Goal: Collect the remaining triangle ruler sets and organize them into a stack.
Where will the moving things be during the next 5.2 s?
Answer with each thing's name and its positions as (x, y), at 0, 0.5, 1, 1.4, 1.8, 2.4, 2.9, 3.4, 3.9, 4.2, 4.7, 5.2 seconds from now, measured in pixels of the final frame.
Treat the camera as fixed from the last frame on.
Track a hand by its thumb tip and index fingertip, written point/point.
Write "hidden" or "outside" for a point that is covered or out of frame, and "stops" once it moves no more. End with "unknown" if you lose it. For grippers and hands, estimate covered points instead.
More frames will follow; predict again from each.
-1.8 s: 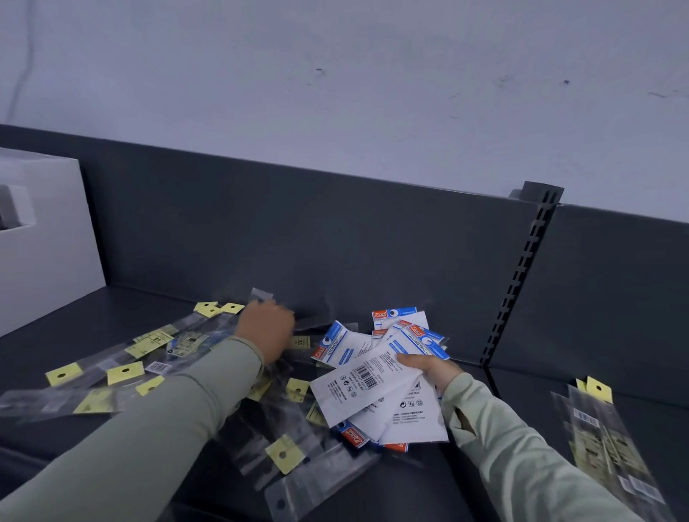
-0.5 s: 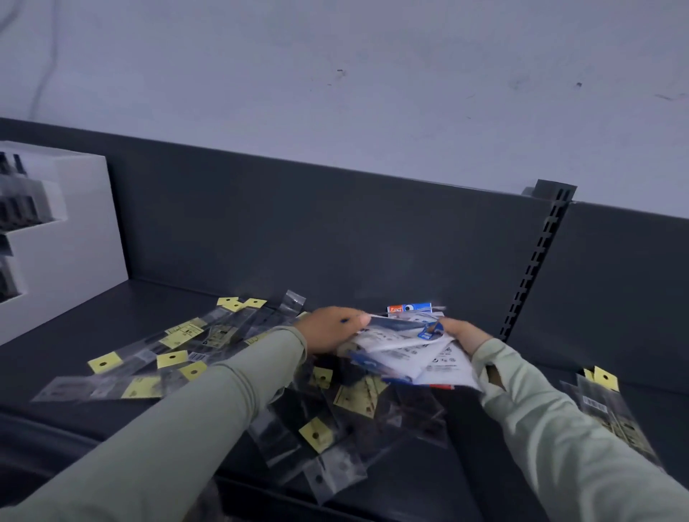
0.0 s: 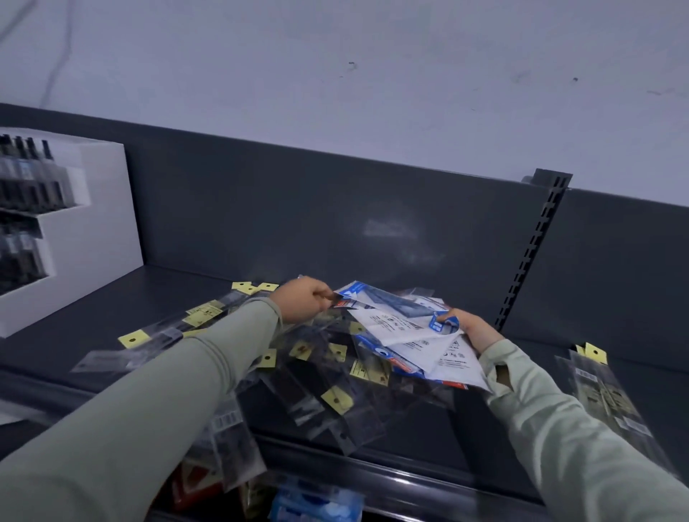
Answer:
bunch of blue-and-white triangle ruler packs: (415, 339) (389, 375) (379, 365) (373, 356) (393, 355) (418, 355) (565, 356) outside outside outside outside outside
blue triangle ruler pack: (393, 305) (364, 341) (357, 330) (354, 324) (372, 315) (404, 314) (541, 316) outside outside outside outside outside
left hand: (327, 299)/(335, 301) (265, 350)/(258, 337) (292, 377)/(303, 333) (253, 343)/(268, 311) (253, 310)/(263, 302) (396, 333)/(401, 321) (535, 340)/(535, 318) outside outside outside outside outside
right hand: (437, 322)/(433, 326) (415, 356)/(409, 361) (405, 347)/(400, 353) (403, 340)/(396, 345) (421, 339)/(415, 345) (438, 333)/(430, 334) (593, 367)/(569, 358) outside outside outside outside outside

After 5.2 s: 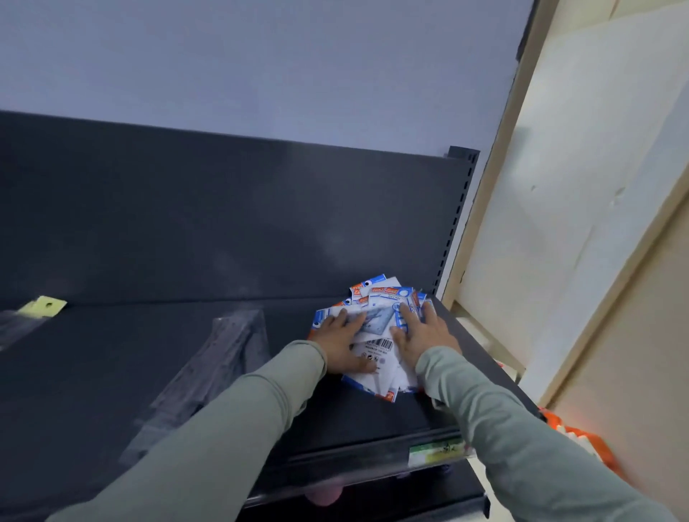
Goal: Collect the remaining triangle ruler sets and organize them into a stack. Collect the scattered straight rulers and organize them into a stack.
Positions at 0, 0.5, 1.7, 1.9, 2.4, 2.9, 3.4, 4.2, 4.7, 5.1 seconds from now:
blue triangle ruler pack: (364, 320) (350, 328) hidden hidden hidden hidden hidden hidden hidden hidden
left hand: (375, 367)/(361, 309) (327, 346)/(316, 326) outside outside outside outside outside outside outside outside
right hand: (393, 323)/(401, 299) (366, 313)/(374, 282) outside outside outside outside outside outside outside outside

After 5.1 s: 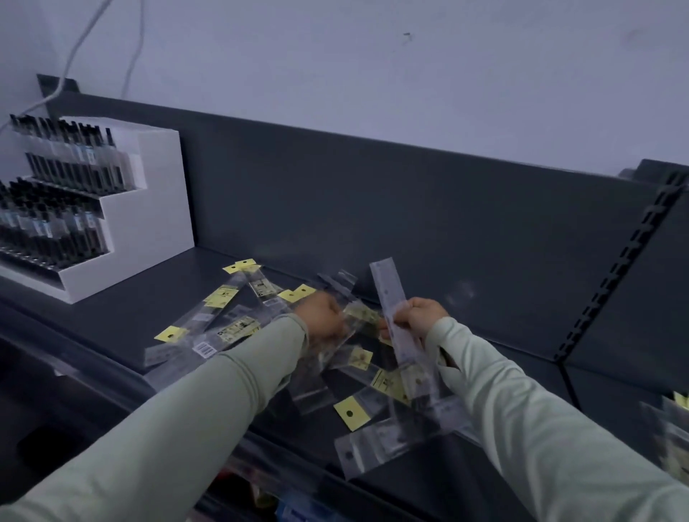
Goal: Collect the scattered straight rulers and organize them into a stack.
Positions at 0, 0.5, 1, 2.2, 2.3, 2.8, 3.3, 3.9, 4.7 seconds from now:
bunch of clear-sleeved straight rulers: (398, 323) (389, 331) (443, 368) (499, 422) (492, 411) (498, 404) (490, 395) (515, 408) (538, 403)
clear-sleeved straight ruler: (325, 350) (384, 319) hidden hidden hidden hidden hidden hidden hidden
clear-sleeved straight ruler: hidden hidden (359, 354) (433, 380) (437, 384) (455, 354) hidden hidden hidden
clear-sleeved straight ruler: hidden hidden hidden hidden hidden (405, 359) (461, 353) (475, 403) hidden
clear-sleeved straight ruler: hidden hidden hidden hidden hidden hidden hidden (439, 367) (513, 383)
left hand: (343, 328)/(338, 327) (379, 297)/(357, 303) (349, 357)/(345, 340) (394, 393)/(386, 373) (393, 393)/(389, 376) (387, 386)/(382, 354) (445, 382)/(456, 370) (446, 389)/(418, 369) (511, 399)/(504, 397)
right hand: (398, 324)/(398, 317) (374, 328)/(376, 318) (446, 316)/(428, 342) (461, 401)/(466, 377) (452, 397)/(460, 380) (485, 384)/(482, 369) (493, 362)/(482, 360) (506, 377)/(514, 379) (515, 358)/(519, 370)

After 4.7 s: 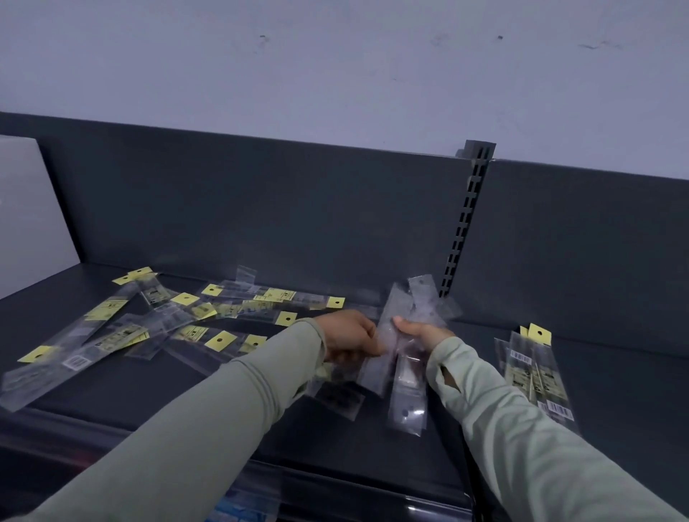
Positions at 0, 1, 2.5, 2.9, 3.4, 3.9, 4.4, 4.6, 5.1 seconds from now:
bunch of clear-sleeved straight rulers: (409, 353) (424, 363) (407, 363) (393, 360) (347, 357) (332, 349) (334, 355) (333, 349) (315, 324)
clear-sleeved straight ruler: hidden (356, 304) (396, 360) hidden hidden hidden hidden hidden hidden
clear-sleeved straight ruler: hidden hidden hidden hidden hidden (260, 339) (264, 345) (263, 325) (299, 308)
left hand: (382, 352)/(373, 351) (373, 281)/(368, 289) (296, 391)/(295, 363) (320, 325)/(325, 314) (234, 374)/(232, 332) (230, 343)/(248, 328) (255, 351)/(255, 331) (238, 320)/(227, 321) (275, 323)/(249, 337)
right hand: (387, 318)/(396, 329) (417, 335)/(421, 335) (395, 331)/(401, 334) (382, 330)/(388, 334) (330, 331)/(338, 333) (317, 325)/(327, 326) (328, 334)/(333, 338) (331, 330)/(333, 333) (338, 286)/(322, 307)

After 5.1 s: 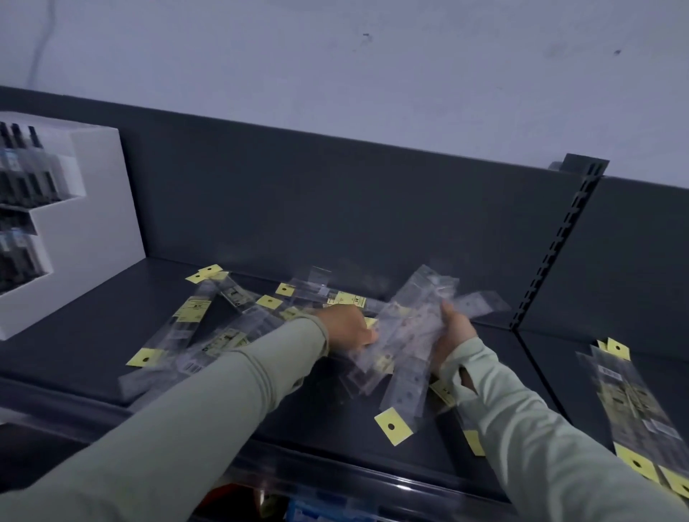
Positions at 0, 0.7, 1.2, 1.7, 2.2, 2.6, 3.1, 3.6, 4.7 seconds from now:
bunch of clear-sleeved straight rulers: (415, 334) (431, 355) (444, 339) (433, 352) (427, 346) (416, 352) (419, 350) (429, 347) (424, 341)
clear-sleeved straight ruler: hidden (341, 306) (393, 320) (370, 298) (409, 346) hidden hidden hidden hidden
clear-sleeved straight ruler: hidden hidden (331, 283) (331, 283) (331, 283) (317, 290) (386, 288) (436, 289) hidden
left hand: (376, 333)/(355, 347) (331, 304)/(328, 297) (408, 314)/(388, 327) (363, 304)/(355, 305) (427, 321)/(410, 322) (313, 297)/(289, 296) (391, 292)/(381, 284) (442, 284)/(425, 281) (439, 325)/(414, 304)
right hand: (434, 296)/(409, 315) (421, 330)/(426, 332) (445, 309)/(446, 317) (430, 328)/(435, 332) (426, 300)/(426, 323) (411, 318)/(418, 328) (417, 320)/(420, 325) (436, 303)/(428, 313) (415, 298)/(415, 302)

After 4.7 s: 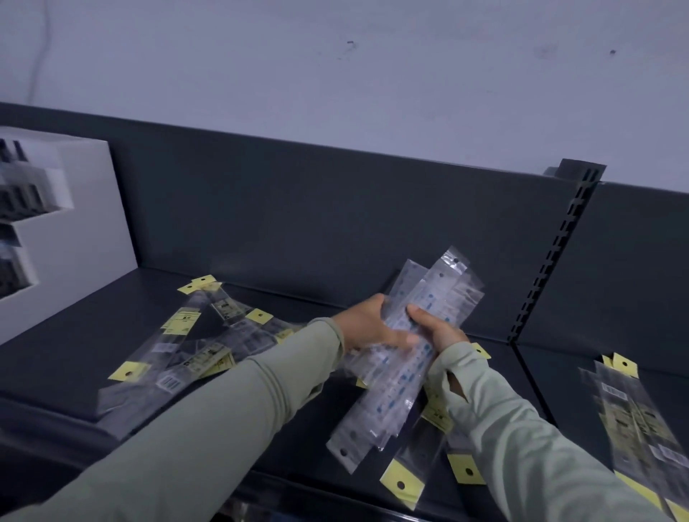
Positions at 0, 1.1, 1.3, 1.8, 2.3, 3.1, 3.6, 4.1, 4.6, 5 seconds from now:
bunch of clear-sleeved straight rulers: (409, 355) (380, 360) (379, 360) (383, 357) (378, 361) (399, 363) (397, 363) (379, 361) (348, 358) (349, 356)
yellow-tagged ruler with a clear ruler: hidden (250, 348) (250, 348) (250, 348) (256, 351) (307, 327) (346, 347) (285, 382) stops
pair of yellow-tagged straight rulers: (172, 333) (172, 333) (172, 333) (172, 333) (172, 333) (172, 333) (172, 333) (184, 316) (193, 322) (220, 283)
left hand: (422, 340)/(401, 316) (252, 318)/(266, 309) (249, 313)/(263, 314) (271, 315)/(286, 301) (281, 355)/(274, 341) (348, 303)/(346, 298) (371, 329)/(366, 320) (231, 329)/(219, 310) (203, 338)/(188, 330) (224, 303)/(228, 295)
right hand: (399, 310)/(403, 314) (369, 317)/(371, 321) (367, 317)/(369, 321) (371, 317)/(373, 320) (366, 319)/(365, 321) (393, 319)/(402, 326) (397, 301)/(404, 321) (372, 320)/(380, 323) (333, 322)/(344, 324) (336, 320)/(342, 322)

